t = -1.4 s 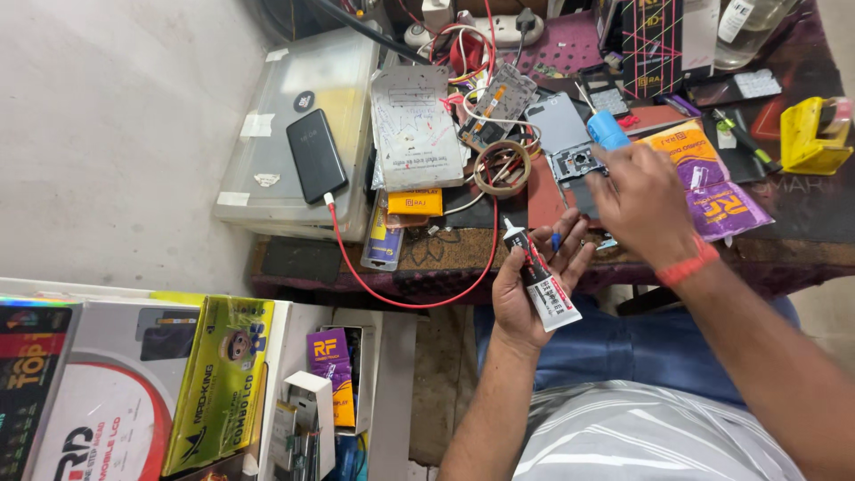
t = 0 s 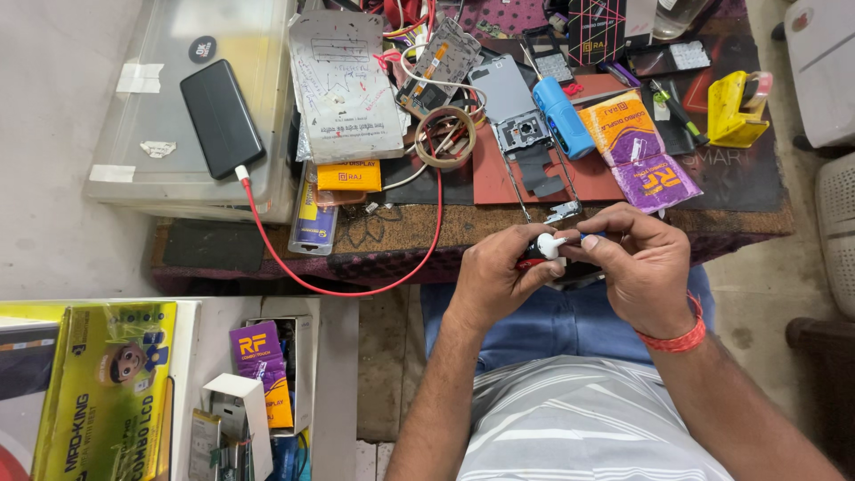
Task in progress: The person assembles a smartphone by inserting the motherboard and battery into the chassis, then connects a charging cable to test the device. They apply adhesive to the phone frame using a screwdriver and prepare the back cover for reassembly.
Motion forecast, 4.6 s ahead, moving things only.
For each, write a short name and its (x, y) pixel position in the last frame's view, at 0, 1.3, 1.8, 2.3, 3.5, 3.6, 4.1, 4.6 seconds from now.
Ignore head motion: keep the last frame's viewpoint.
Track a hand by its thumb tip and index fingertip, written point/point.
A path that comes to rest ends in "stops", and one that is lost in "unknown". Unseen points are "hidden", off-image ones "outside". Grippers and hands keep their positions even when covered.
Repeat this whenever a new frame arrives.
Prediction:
glue tube: (541, 250) (549, 251) (548, 254) (543, 252) (363, 188) stops
small blue glue cap: (585, 239) (597, 239) (595, 246) (567, 243) (323, 144) stops
blue electric screwdriver tool: (562, 116) (562, 116) (562, 116) (562, 116) (570, 93) (586, 114) (443, 130) (385, 83)
left hand: (568, 271)/(547, 230) (573, 279)/(554, 233) (565, 278)/(548, 231) (562, 274)/(544, 233) (527, 257)/(515, 233) (535, 238)/(521, 211) (452, 141)/(426, 127) (400, 86)/(373, 62)
right hand: (589, 239)/(582, 229) (601, 241)/(592, 227) (592, 247)/(584, 236) (571, 258)/(564, 229) (559, 106)/(582, 87) (591, 112)/(591, 105) (558, 270)/(554, 240) (623, 324)/(622, 303)

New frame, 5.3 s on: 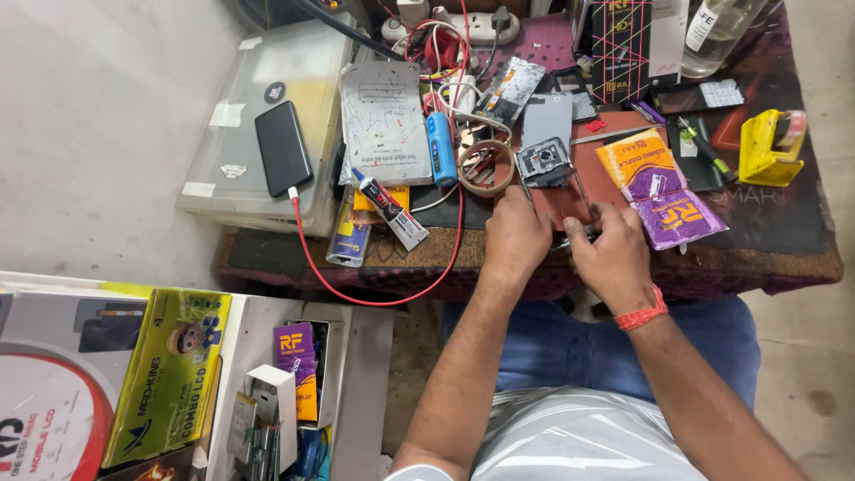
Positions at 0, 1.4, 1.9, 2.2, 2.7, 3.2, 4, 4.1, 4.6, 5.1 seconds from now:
blue electric screwdriver tool: (441, 147) (441, 147) (437, 136) (476, 114) (600, 347) (576, 357) stops
phone mid-frame: (556, 191) (411, 238) (392, 238) (396, 233) (485, 237) (467, 245) (458, 252) (457, 253) (461, 248) (465, 245)
left hand: (547, 213)/(523, 201) (343, 235)/(400, 195) (337, 232)/(383, 192) (341, 242)/(391, 196) (429, 233)/(490, 199) (415, 261)/(461, 208) (409, 272)/(454, 213) (408, 275)/(453, 215) (407, 261)/(463, 212) (414, 257)/(472, 210)
right hand: (572, 220)/(599, 197) (442, 211)/(439, 205) (416, 158)/(448, 128) (469, 106)/(473, 112) (585, 353)/(592, 323) (556, 363)/(563, 332) (552, 365)/(556, 331) (550, 365)/(556, 331) (549, 362)/(553, 332) (550, 374)/(546, 331)

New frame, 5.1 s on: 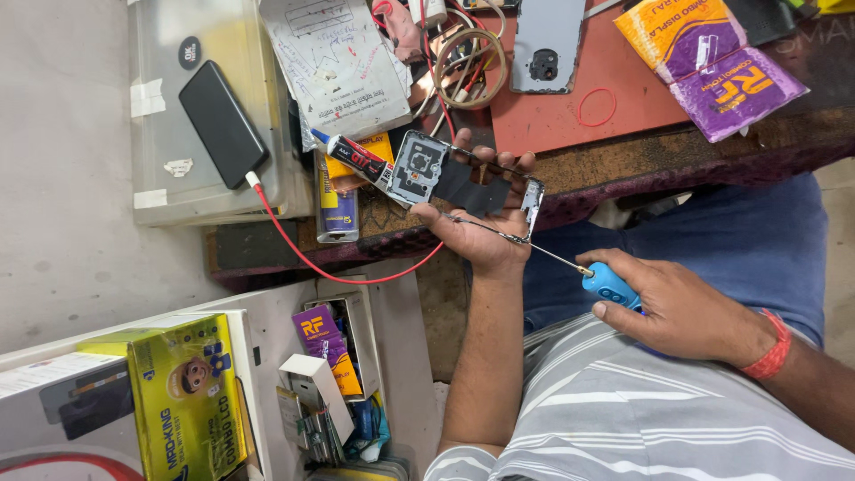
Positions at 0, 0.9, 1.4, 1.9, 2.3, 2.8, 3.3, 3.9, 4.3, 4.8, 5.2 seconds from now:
blue electric screwdriver tool: (612, 286) (606, 285) (611, 290) (611, 290) (606, 281) (602, 285) (594, 291) (641, 262) (630, 282) (638, 271) (648, 239)
phone mid-frame: (466, 186) (465, 183) (464, 185) (461, 192) (450, 220) (446, 231) (438, 234) (482, 177) (478, 181) (490, 179) (547, 189)
left hand: (410, 215)/(465, 138) (404, 210)/(464, 132) (403, 216)/(462, 132) (402, 230)/(450, 140) (422, 273)/(424, 168) (429, 294)/(422, 185) (425, 297)/(411, 187) (412, 183)/(483, 138) (413, 184)/(481, 146) (423, 171)/(498, 155) (491, 154)/(565, 150)
right hand: (593, 307)/(579, 258) (605, 305)/(576, 254) (601, 306)/(580, 257) (591, 298)/(584, 266) (583, 291)/(581, 258) (579, 298)/(575, 259) (570, 302)/(565, 265) (620, 275)/(623, 231) (611, 292)/(609, 246) (615, 290)/(615, 243) (610, 231)/(617, 194)

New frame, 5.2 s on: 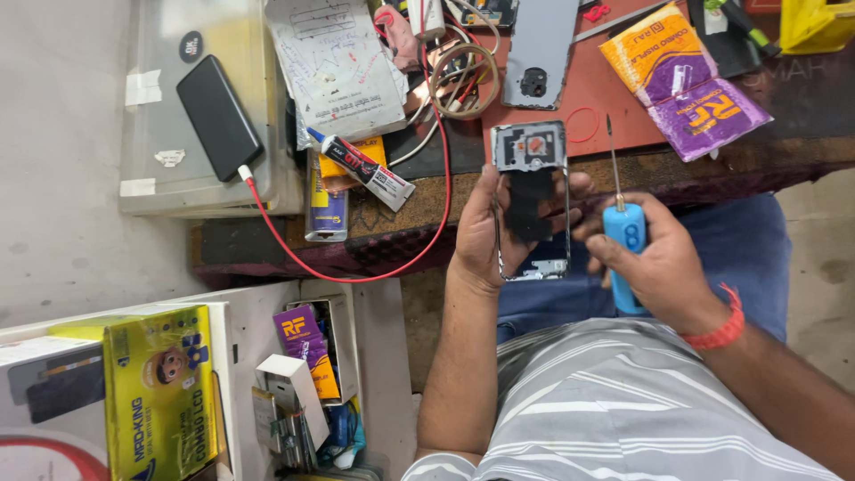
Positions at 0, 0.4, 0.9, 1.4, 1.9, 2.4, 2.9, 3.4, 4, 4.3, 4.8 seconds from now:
blue electric screwdriver tool: (625, 254) (633, 213) (627, 270) (638, 288) (634, 283) (642, 266) (634, 278) (622, 282) (610, 287) stops
phone mid-frame: (532, 200) (589, 169) (568, 168) (579, 171) (571, 171) (569, 171) (567, 170) (560, 168) (549, 161) stops
left hand: (481, 164)/(550, 165) (538, 221)/(564, 211) (523, 222)/(533, 223) (531, 221)/(542, 221) (528, 218)/(536, 213) (527, 216)/(533, 211) (524, 216)/(528, 210) (518, 214)/(527, 210) (518, 215)/(525, 212) stops
right hand: (590, 245)/(598, 210) (606, 186)/(632, 166) (617, 279)/(621, 244) (624, 292)/(628, 258) (619, 288)/(622, 255) (623, 273)/(627, 241) (619, 283)/(620, 252) (605, 287)/(605, 253) (592, 295)/(592, 258) stops

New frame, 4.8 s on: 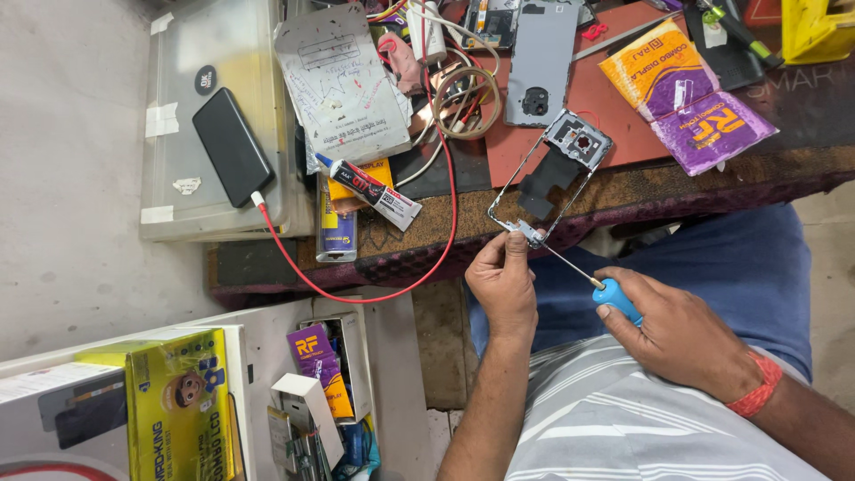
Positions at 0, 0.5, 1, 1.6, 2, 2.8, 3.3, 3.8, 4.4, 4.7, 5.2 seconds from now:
blue electric screwdriver tool: (617, 301) (617, 299) (614, 301) (615, 301) (636, 294) (625, 286) (633, 276) (623, 269) (630, 273) (635, 280) (624, 291)
left hand: (518, 232)/(525, 228) (517, 231)/(522, 228) (520, 232)/(525, 228) (515, 231)/(522, 226) (512, 230)/(515, 224) (511, 235)/(508, 223) (513, 234)/(510, 224) (517, 232)/(513, 221) (516, 230)/(511, 219) (518, 229)/(515, 219) (526, 227)/(522, 217)
right hand: (602, 310)/(599, 268) (598, 308)/(600, 269) (593, 311)/(595, 268) (594, 312)/(595, 270) (614, 302)/(614, 258) (614, 290)/(614, 260) (620, 287)/(623, 256) (611, 276)/(613, 247) (617, 280)/(617, 247) (623, 285)/(622, 253) (615, 298)/(612, 267)

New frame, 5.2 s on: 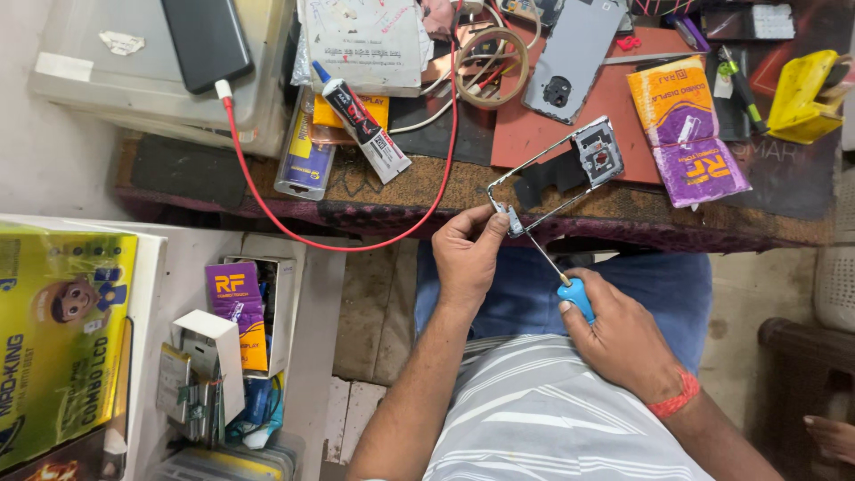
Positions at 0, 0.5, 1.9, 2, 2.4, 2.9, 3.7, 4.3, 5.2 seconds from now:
blue electric screwdriver tool: (577, 299) (587, 283) (612, 283) (612, 282) (613, 270) (611, 276) (600, 311) (609, 313) (603, 307)
right hand: (568, 304)/(571, 275) (575, 285)/(581, 256) (598, 284)/(604, 255) (598, 284)/(606, 255) (601, 270)/(607, 242) (600, 276)/(606, 247) (583, 290)/(566, 276) (601, 283)/(575, 271) (616, 257)/(560, 259)

